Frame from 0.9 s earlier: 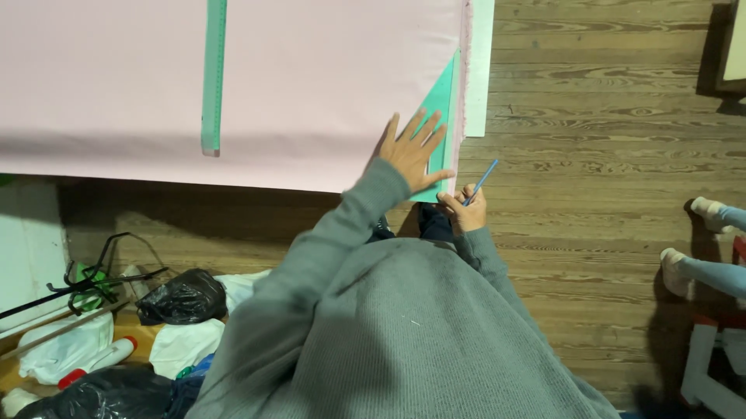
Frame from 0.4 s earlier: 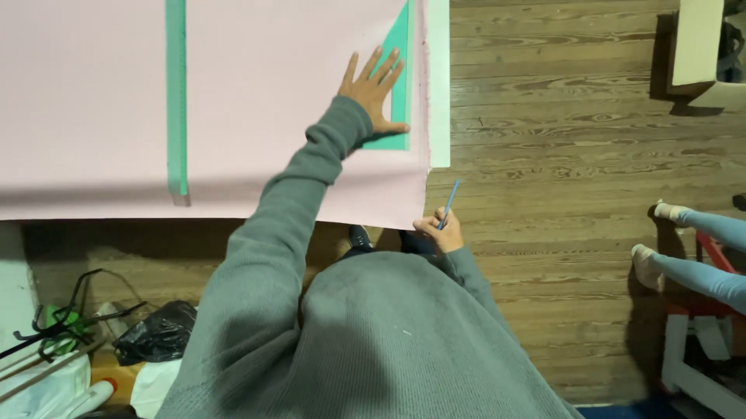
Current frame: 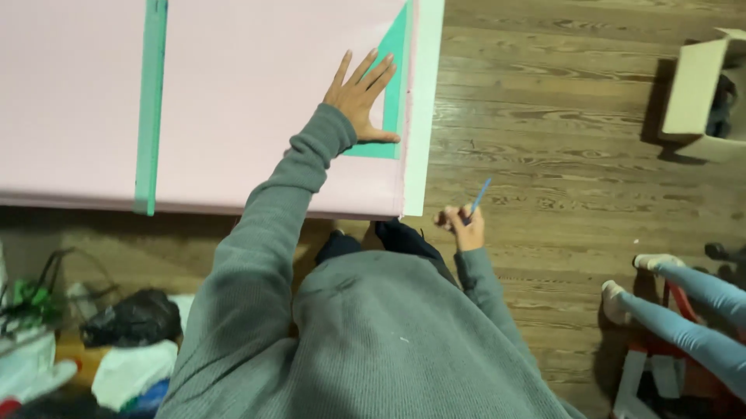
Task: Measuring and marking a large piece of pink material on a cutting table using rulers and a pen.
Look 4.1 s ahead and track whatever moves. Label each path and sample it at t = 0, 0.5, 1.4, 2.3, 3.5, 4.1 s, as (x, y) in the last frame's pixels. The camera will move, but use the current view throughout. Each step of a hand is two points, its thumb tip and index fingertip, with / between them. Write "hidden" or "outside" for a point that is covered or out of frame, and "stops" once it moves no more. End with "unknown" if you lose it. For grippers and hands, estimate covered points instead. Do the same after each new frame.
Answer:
green triangular set square: (386, 105) (389, 103) (403, 150) (405, 150) stops
blue pen: (478, 200) (504, 167) (504, 170) (508, 172) (462, 112) (462, 116)
left hand: (397, 145)/(392, 66) (395, 149)/(395, 66) (404, 206)/(405, 128) stops
right hand: (449, 210)/(464, 214) (470, 171)/(487, 182) (470, 174)/(485, 184) (497, 169)/(487, 179) (455, 95)/(462, 95) (456, 98)/(461, 99)

